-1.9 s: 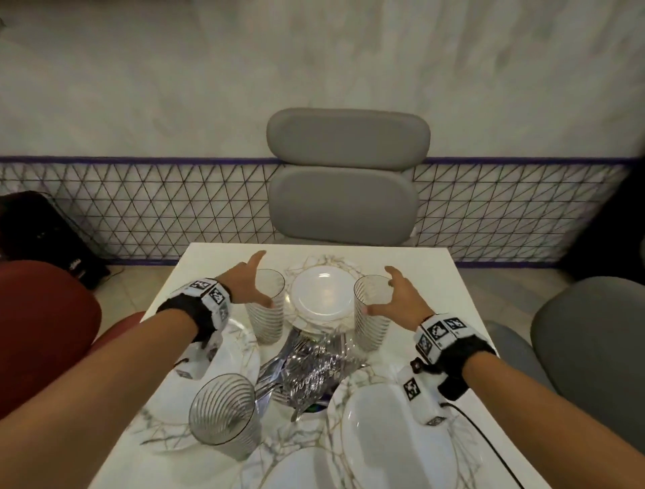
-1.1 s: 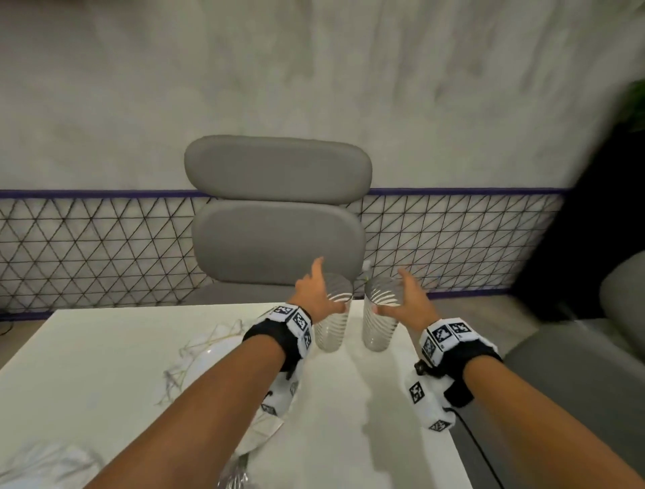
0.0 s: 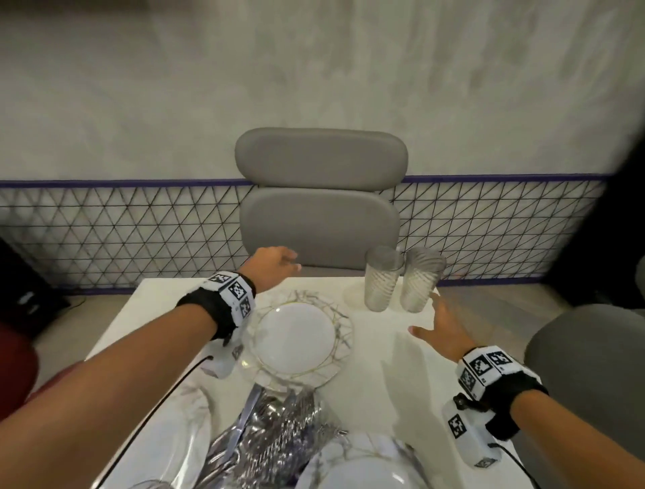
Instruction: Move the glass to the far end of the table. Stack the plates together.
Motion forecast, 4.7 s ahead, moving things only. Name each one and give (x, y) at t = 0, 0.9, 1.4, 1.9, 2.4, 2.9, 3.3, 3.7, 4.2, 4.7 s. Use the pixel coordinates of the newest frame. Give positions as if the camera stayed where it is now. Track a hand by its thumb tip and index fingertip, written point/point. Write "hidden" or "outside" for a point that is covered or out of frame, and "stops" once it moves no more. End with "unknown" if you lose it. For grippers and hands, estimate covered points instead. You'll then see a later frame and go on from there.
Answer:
ribbed clear glass: hidden outside (151, 464) (359, 325) (385, 313) stops
ribbed clear glass: (282, 444) (261, 438) (298, 406) (434, 340) (436, 316) stops
white marbled plate: (365, 472) (365, 472) (365, 472) (365, 472) (365, 472) (365, 472) (365, 472) (365, 472) outside (346, 466)
left hand: (299, 265)/(295, 255) outside/(166, 472) outside/(165, 413) (369, 346)/(346, 301) (398, 331)/(365, 291) (395, 328)/(369, 297) (396, 332)/(356, 294) (329, 381)/(322, 349) outside (187, 479)/(200, 483)
right hand: (407, 328)/(428, 293) (269, 423)/(284, 424) (285, 407)/(330, 358) (422, 339)/(460, 302) (419, 324)/(463, 292) (424, 324)/(453, 303) (422, 328)/(458, 304) (414, 404)/(421, 392) (407, 479)/(413, 456) (398, 435)/(403, 428)

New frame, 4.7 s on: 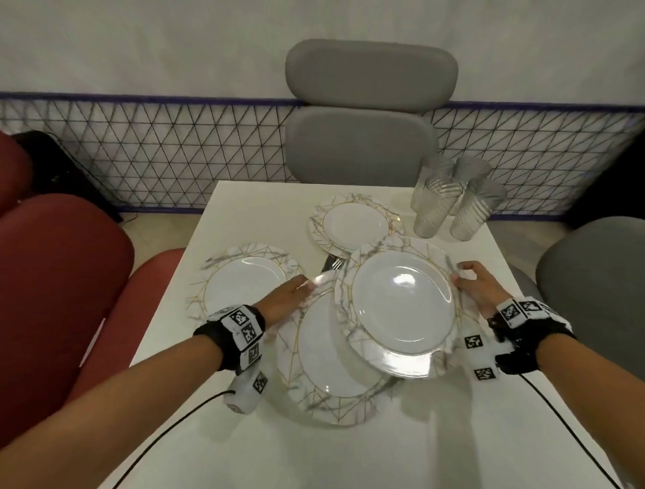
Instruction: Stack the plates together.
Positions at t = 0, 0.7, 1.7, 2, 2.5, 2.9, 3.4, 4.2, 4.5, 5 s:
white marbled plate: (403, 302) (195, 283) (240, 263) hidden hidden hidden hidden hidden hidden hidden
white marbled plate: (328, 353) (188, 300) hidden hidden hidden hidden hidden hidden hidden hidden
white marbled plate: (245, 285) (278, 291) (309, 260) (285, 257) (245, 264) (256, 260) hidden hidden hidden hidden
white marbled plate: (355, 225) (355, 225) (355, 225) (355, 225) (348, 218) (322, 255) (394, 276) (464, 278) stops
left hand: (315, 280)/(317, 289) (136, 280)/(127, 274) (216, 258)/(215, 253) (239, 257)/(233, 248) (199, 265)/(196, 255) (226, 250)/(227, 242) (353, 257)/(355, 249) (426, 275)/(423, 274) (414, 278)/(417, 281) (417, 280)/(414, 284)
right hand: (448, 275)/(454, 269) (293, 273)/(306, 270) (357, 252)/(355, 251) (358, 240)/(368, 242) (373, 228)/(375, 229) (377, 241)/(372, 249) (448, 284)/(440, 277) (516, 280)/(512, 270) (519, 285)/(516, 274) (519, 285)/(526, 273)

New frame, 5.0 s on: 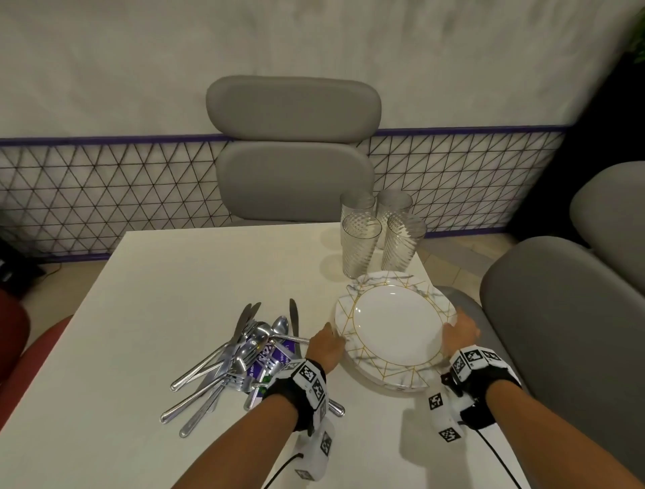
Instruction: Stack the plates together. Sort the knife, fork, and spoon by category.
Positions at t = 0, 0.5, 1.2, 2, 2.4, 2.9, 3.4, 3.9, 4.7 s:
silver table knife: hidden (290, 363) (252, 393) (255, 404) (216, 362) (215, 380) (217, 382) (216, 377) (133, 388)
silver table knife: (294, 325) (294, 325) (294, 325) (294, 325) (296, 347) (299, 355) (301, 379) (241, 366) (159, 374)
silver fork: hidden (302, 393) (257, 426) outside stops
left hand: (341, 336)/(339, 339) (260, 384)/(271, 388) (225, 405)/(253, 381) (262, 370)/(258, 398) (216, 367)/(228, 374) (218, 387)/(226, 391) (224, 391)/(229, 399) (227, 379)/(243, 396) (143, 385)/(153, 387)
right hand: (451, 327)/(458, 311) (327, 349)/(323, 348) (280, 378)/(285, 376) (245, 405)/(251, 406) (284, 366)/(300, 361) (302, 378)/(307, 368) (303, 413)/(312, 417) (220, 421)/(220, 391) (222, 360)/(229, 356)

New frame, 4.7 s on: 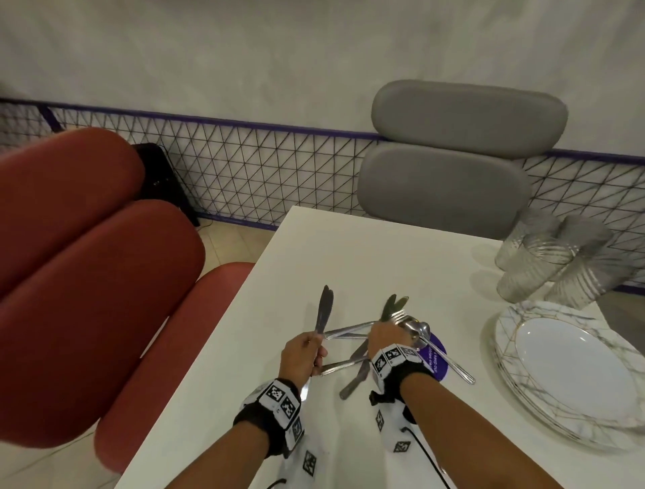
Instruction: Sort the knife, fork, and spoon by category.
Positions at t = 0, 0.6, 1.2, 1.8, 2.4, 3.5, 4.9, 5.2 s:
silver table knife: (316, 335) (323, 336) (337, 333) (305, 334) (316, 339) (362, 327) (379, 322) (392, 325)
silver table knife: (379, 325) (370, 308) (344, 330) hidden hidden hidden hidden hidden
silver table knife: (371, 355) (371, 355) (371, 355) (380, 332) (323, 333) hidden hidden hidden
left hand: (321, 336)/(327, 340) (323, 338)/(332, 342) (339, 328)/(348, 339) (306, 337)/(313, 334) (321, 342)/(324, 348) (370, 338)/(376, 341) (391, 327)/(397, 335) (406, 330)/(413, 343)
right hand: (378, 338)/(381, 337) (369, 314)/(371, 325) (349, 329)/(347, 342) (363, 375)/(358, 368) (341, 339)/(337, 341) (360, 387)/(366, 381) (394, 385)/(394, 392) (405, 378)/(403, 371)

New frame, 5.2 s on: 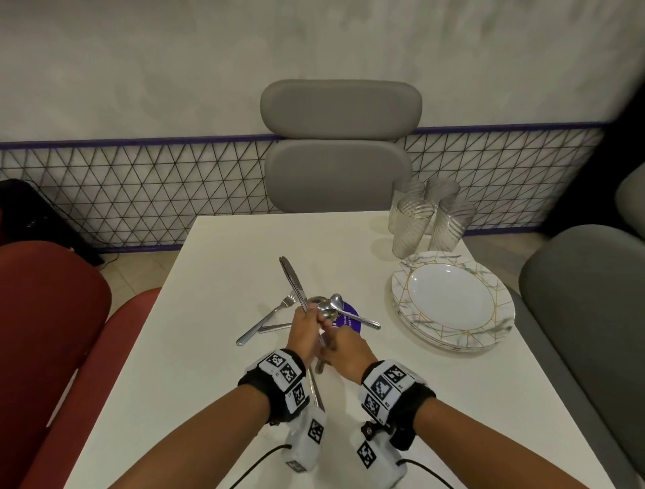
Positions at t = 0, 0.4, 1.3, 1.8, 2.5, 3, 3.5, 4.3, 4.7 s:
silver table knife: (302, 302) (336, 294) (377, 309) (376, 308) (364, 294) stops
silver spoon: (279, 327) (279, 327) (279, 327) (279, 327) (279, 327) (288, 311) (274, 264) (236, 293) (246, 301)
silver spoon: (351, 315) (351, 315) (351, 315) (351, 315) (351, 315) (351, 315) (351, 315) (294, 275) (269, 301)
left hand: (314, 303)/(321, 313) (347, 304)/(355, 311) (359, 319)/(362, 318) (363, 322)/(371, 309) (287, 302)/(297, 293) (274, 322)/(287, 314) (302, 291)/(303, 285) (262, 305)/(275, 307) (275, 302)/(286, 315)
right hand: (318, 344)/(317, 339) (352, 330)/(346, 314) (397, 339)/(394, 334) (393, 341)/(389, 333) (342, 310)/(345, 309) (337, 309)/(339, 311) (318, 256)/(317, 256) (302, 280)/(298, 277) (274, 288)/(286, 287)

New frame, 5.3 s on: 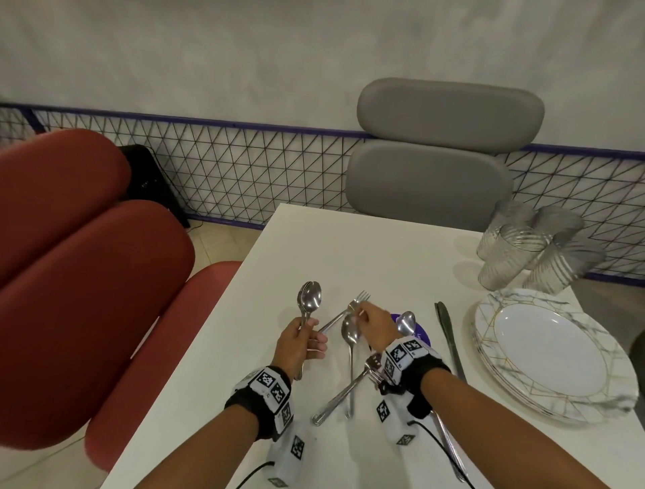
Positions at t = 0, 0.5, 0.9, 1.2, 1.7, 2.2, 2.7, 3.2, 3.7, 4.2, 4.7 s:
silver spoon: (304, 323) (342, 323) (346, 324) (334, 317) (362, 318) (422, 366) (426, 379) (440, 382) (436, 354) (443, 331) (447, 316)
silver spoon: (351, 363) (353, 318) (348, 323) hidden hidden hidden hidden hidden hidden hidden hidden
silver spoon: (401, 331) (401, 331) (401, 331) (393, 347) (393, 314) (412, 356) (415, 364) hidden hidden hidden hidden
left hand: (311, 320)/(319, 324) (343, 316)/(353, 323) (350, 319)/(355, 335) (338, 315)/(344, 330) (354, 316)/(364, 328) (403, 339)/(410, 361) (403, 341)/(410, 372) (414, 347)/(406, 378) (408, 348)/(398, 368) (435, 347)/(431, 375) (415, 353)/(405, 345)
right hand: (359, 316)/(351, 317) (378, 271)/(375, 267) (395, 291)/(391, 302) (411, 319)/(412, 315) (416, 275)/(411, 267) (431, 324)/(423, 318) (428, 325)/(420, 323) (407, 314)/(416, 303) (408, 316)/(432, 309) (412, 331)/(414, 338) (433, 336)/(439, 338)

